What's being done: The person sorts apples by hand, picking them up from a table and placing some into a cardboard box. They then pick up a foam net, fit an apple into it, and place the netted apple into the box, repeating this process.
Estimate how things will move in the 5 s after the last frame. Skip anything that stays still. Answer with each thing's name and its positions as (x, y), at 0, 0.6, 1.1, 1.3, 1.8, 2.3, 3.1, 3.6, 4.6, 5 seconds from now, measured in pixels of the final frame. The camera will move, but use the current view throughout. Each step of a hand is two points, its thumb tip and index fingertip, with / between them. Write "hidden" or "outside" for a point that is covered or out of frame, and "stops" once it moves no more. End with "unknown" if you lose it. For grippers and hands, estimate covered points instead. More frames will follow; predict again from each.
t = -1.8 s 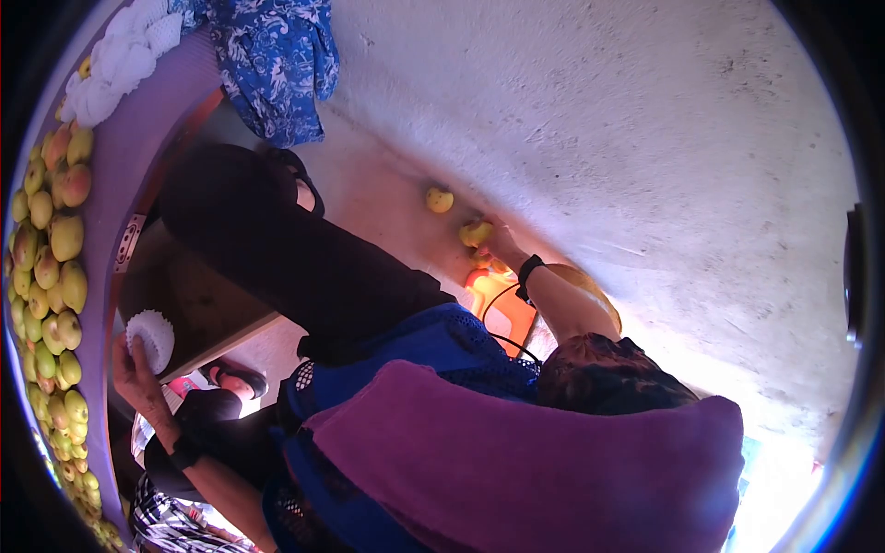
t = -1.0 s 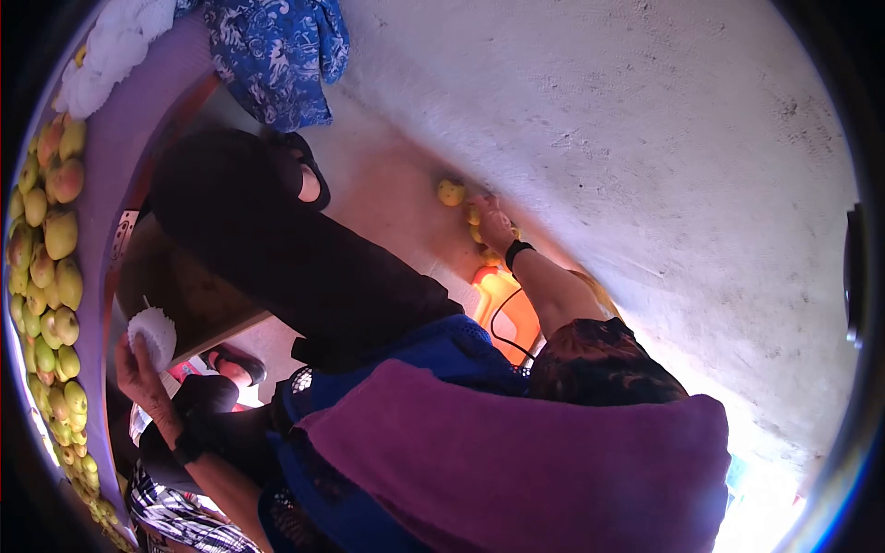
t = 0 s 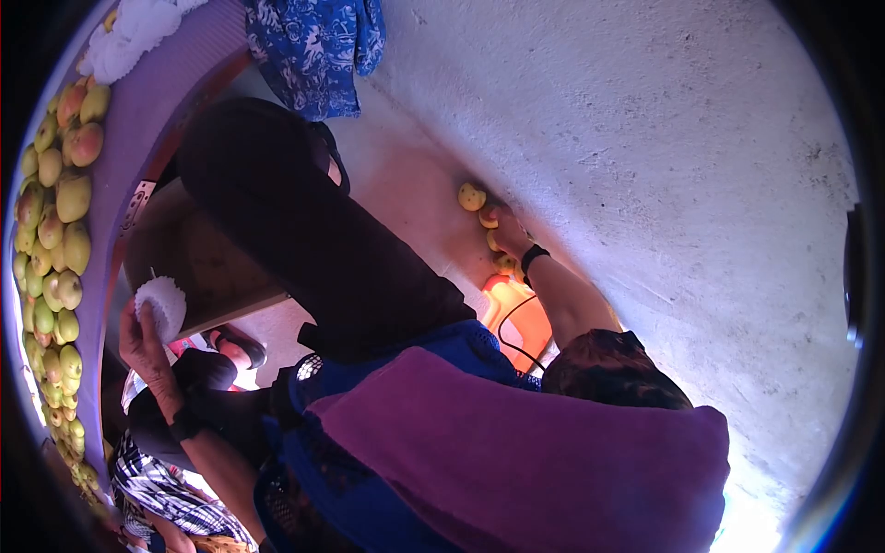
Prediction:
yellow-green apple: (489, 217) (474, 229) hidden hidden hidden hidden hidden hidden hidden hidden
white foam net: (160, 308) (151, 311) (133, 317) (126, 317) (113, 308) (117, 318) (129, 329) (119, 334) (116, 333) (102, 336)
yellow-green apple with brown marks: (76, 246) (76, 246) (76, 246) (76, 246) (76, 246) (76, 246) (83, 259) (83, 264) (118, 314) (118, 308)
left hand: (142, 306)/(137, 297) (137, 312)/(129, 313) (125, 320)/(119, 333) (118, 318)/(111, 332) (113, 314)/(104, 313) (113, 320)/(104, 322) (120, 335)/(114, 337) (110, 341)/(106, 345) (103, 336)/(108, 336) (99, 331)/(99, 324)
right hand: (500, 231)/(491, 215) (446, 183)/(437, 168) (109, 329)/(69, 301) (115, 329)/(81, 289) (103, 277)/(92, 276) (100, 296)/(93, 291) (88, 276)/(65, 259) (84, 287)/(59, 264) (120, 335)/(88, 319) (117, 337)/(85, 323)

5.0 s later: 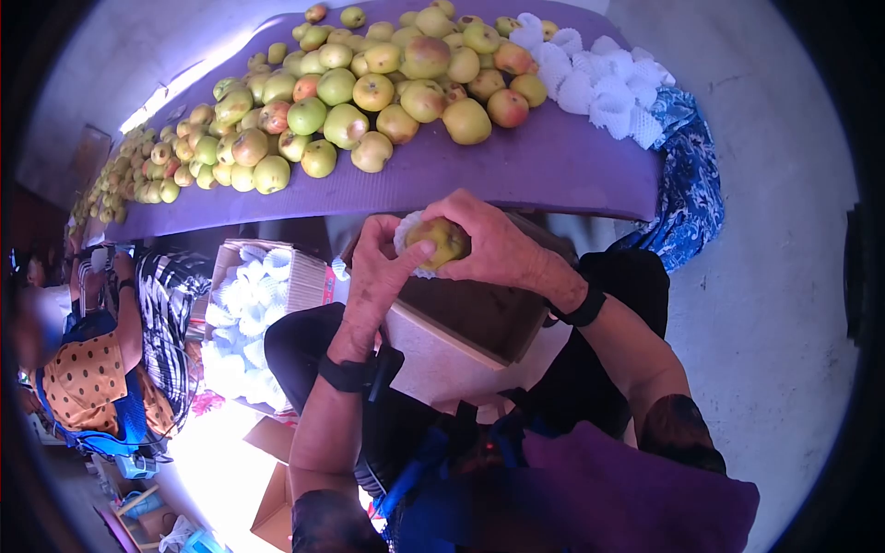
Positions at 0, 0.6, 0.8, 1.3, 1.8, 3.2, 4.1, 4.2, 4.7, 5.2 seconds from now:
white foam net: (419, 245) (424, 250) (444, 258) (449, 244) (399, 262) (408, 229) (407, 221) (411, 222) (405, 219) (422, 225)
yellow-green apple with brown marks: (437, 243) (423, 251) (435, 259) (435, 244) (414, 255) (416, 231) (411, 221) (415, 221) (406, 219) (421, 224)
left hand: (425, 240)/(405, 226) (410, 252)/(406, 208) (425, 264)/(416, 211) (425, 253)/(415, 211) (417, 261)/(410, 220) (266, 264)/(267, 243) (294, 255)/(282, 263) (303, 241)/(290, 251) (308, 239)/(293, 249) (281, 240)/(283, 233)
right hand: (444, 270)/(430, 222) (459, 263)/(439, 215) (465, 251)/(441, 227) (447, 266)/(435, 226) (426, 265)/(425, 227) (432, 240)/(431, 235) (435, 213)/(431, 214) (435, 214)/(434, 215) (426, 215)/(425, 214) (440, 237)/(441, 235)

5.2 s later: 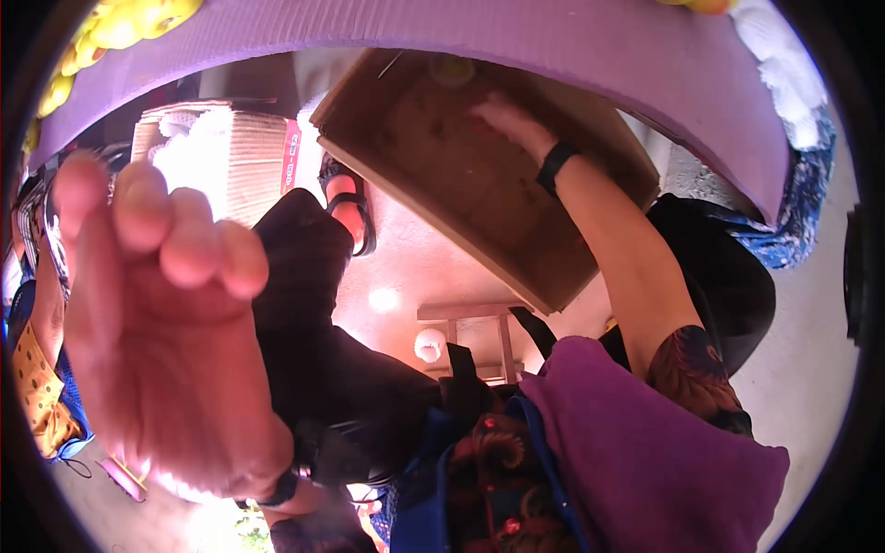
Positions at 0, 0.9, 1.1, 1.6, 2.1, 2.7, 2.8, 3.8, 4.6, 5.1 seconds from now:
open brown cardboard box: (477, 169) (483, 158) (481, 164) (485, 170) (475, 176) (480, 174) (481, 172) (518, 248) stops
left hand: (73, 247)/(82, 201) (136, 111)/(180, 42) (106, 128)/(144, 54) (108, 116)/(145, 51) (113, 95)/(156, 28) (129, 82)/(174, 18) (130, 82)/(173, 18) outside (573, 18)/(578, 6) unknown
right hand: (471, 94)/(469, 91) (602, 127)/(605, 112) (603, 142)/(603, 132) (604, 165)/(601, 154) (592, 189)/(594, 184) (577, 220)/(579, 216) (570, 216)/(576, 213) outside/(493, 545) unknown

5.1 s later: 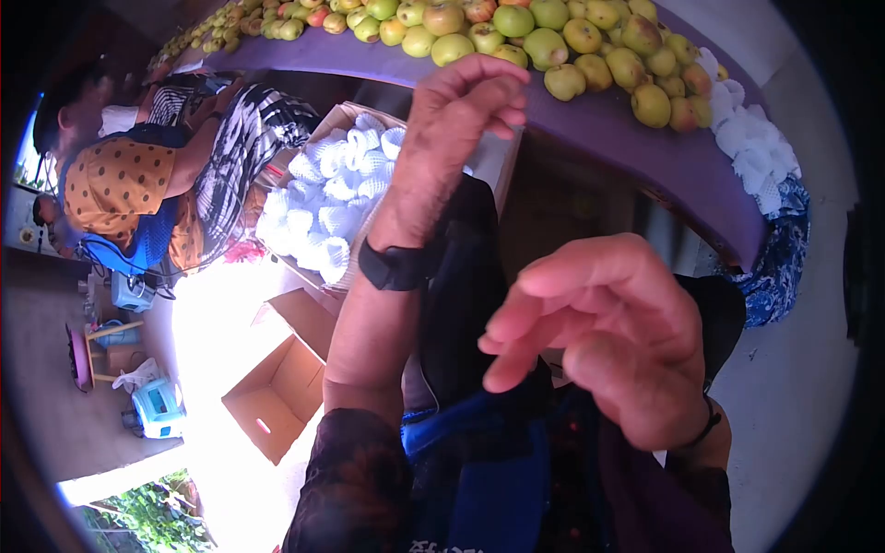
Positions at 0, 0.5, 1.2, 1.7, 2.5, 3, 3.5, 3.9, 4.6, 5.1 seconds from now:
white foam net: (333, 259) (333, 259) (324, 260) (669, 128) (637, 151) (633, 171) (622, 166) (608, 160) (604, 161) (618, 173)
large green apple with reddish-brown patch: hidden hidden hidden (644, 36) (644, 36) (644, 36) (644, 36) (638, 31) (669, 32) (688, 111)
left hand: (510, 80)/(525, 80) (324, 250)/(308, 249) (317, 262)/(308, 255) (512, 117)/(525, 82) (576, 154)/(576, 129) (590, 167)/(584, 148) (578, 159)/(570, 147) (570, 155)/(564, 143) (572, 157)/(565, 143) (583, 163)/(574, 150)
right hand: (582, 352)/(530, 267) (658, 200)/(643, 191) (625, 225)/(615, 216) (594, 173)/(615, 128) (625, 163)/(630, 152) (616, 168)/(619, 143) (676, 73)/(691, 44) (635, 46)/(651, 13) (658, 48)/(677, 16) (721, 120)/(674, 95)

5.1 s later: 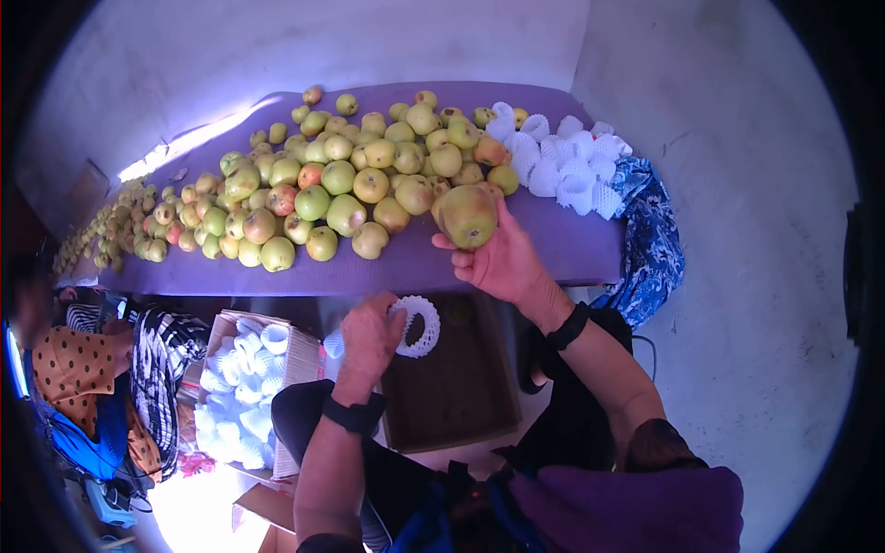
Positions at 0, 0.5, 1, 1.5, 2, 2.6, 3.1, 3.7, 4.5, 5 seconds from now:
white foam net: (413, 326) (418, 331) (416, 335) (415, 341) (426, 343) (414, 329) (415, 325) (414, 332) (420, 329) (424, 322)
large green apple with reddish-brown patch: (466, 216) (462, 268) (463, 287) (441, 297) (422, 314) (431, 324) (427, 328) (416, 333) (420, 331) (424, 324)
left hand: (403, 312)/(393, 303) (406, 316)/(397, 308) (403, 321)/(395, 312) (402, 327)/(395, 318) (405, 318)/(397, 312) (400, 309)/(402, 311) (425, 325)/(404, 302) (410, 334)/(404, 305) (422, 333)/(406, 306) (401, 305)/(409, 304)
right hand: (501, 200)/(447, 212) (495, 244)/(446, 257) (494, 251)/(437, 270) (462, 281)/(426, 279) (430, 345)/(421, 287) (438, 357)/(426, 299) (439, 354)/(416, 305) (445, 340)/(420, 304) (449, 326)/(432, 305) (431, 333)/(424, 295)

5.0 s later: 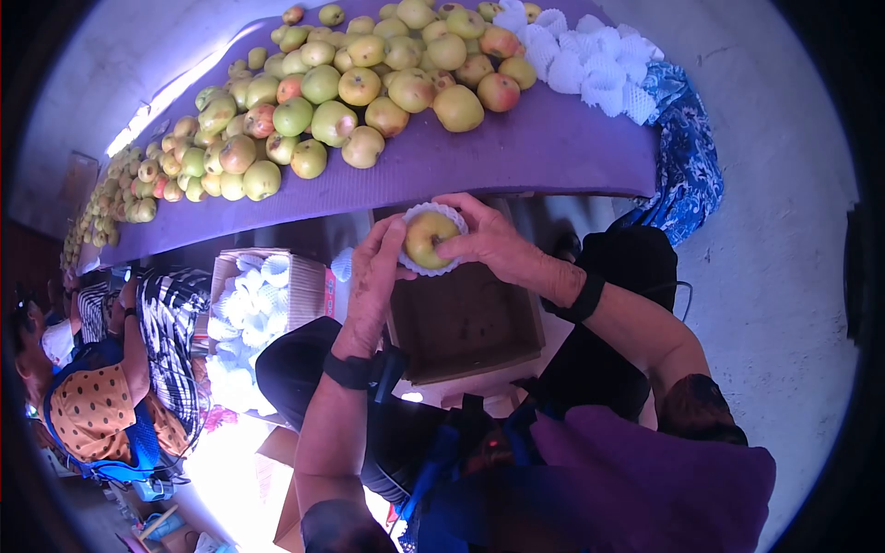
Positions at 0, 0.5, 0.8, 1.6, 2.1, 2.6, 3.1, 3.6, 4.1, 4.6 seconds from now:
white foam net: (431, 239) (433, 249) (436, 256) (443, 265) (439, 237) hidden hidden hidden (446, 223) (446, 223)
large green apple with reddish-brown patch: (431, 241) (433, 249) (438, 256) (444, 265) (441, 236) hidden hidden hidden (446, 223) (446, 223)
left hand: (401, 220)/(413, 218) (398, 231)/(398, 232) (402, 230)/(397, 232) (319, 257)/(327, 244) (313, 264)/(318, 256) (330, 264)/(329, 267) (354, 250)/(359, 235) (351, 257)/(353, 252) (389, 247)/(393, 248) (392, 231)/(391, 229)
right hand: (440, 252)/(430, 206) (442, 256)/(432, 220) (448, 259)/(436, 233) (449, 263)/(447, 263) (445, 235)/(444, 233) (452, 226)/(453, 226) (444, 225)/(444, 224) (441, 235)/(443, 235) (448, 258)/(452, 255) (445, 276)/(447, 266)

